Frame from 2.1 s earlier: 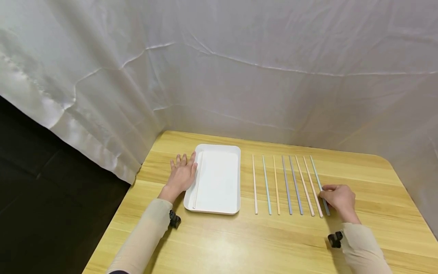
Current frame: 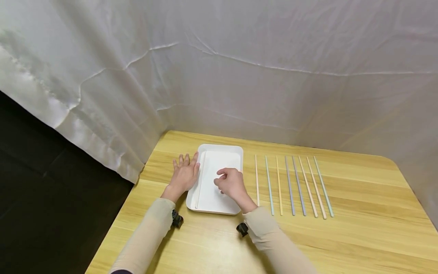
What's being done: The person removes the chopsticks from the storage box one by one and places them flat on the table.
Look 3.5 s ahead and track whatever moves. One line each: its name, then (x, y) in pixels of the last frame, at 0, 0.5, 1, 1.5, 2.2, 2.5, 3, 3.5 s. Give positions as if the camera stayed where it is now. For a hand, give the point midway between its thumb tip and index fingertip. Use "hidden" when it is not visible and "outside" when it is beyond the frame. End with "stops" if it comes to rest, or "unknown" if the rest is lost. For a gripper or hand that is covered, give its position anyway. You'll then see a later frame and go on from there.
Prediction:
white chopstick: (201, 180) (201, 180) (201, 180) (201, 179) (203, 180) (205, 179) (214, 170) (241, 162)
right hand: (217, 177) (206, 187) (202, 191) (198, 192) (204, 191) (205, 191) (216, 182) (243, 172)

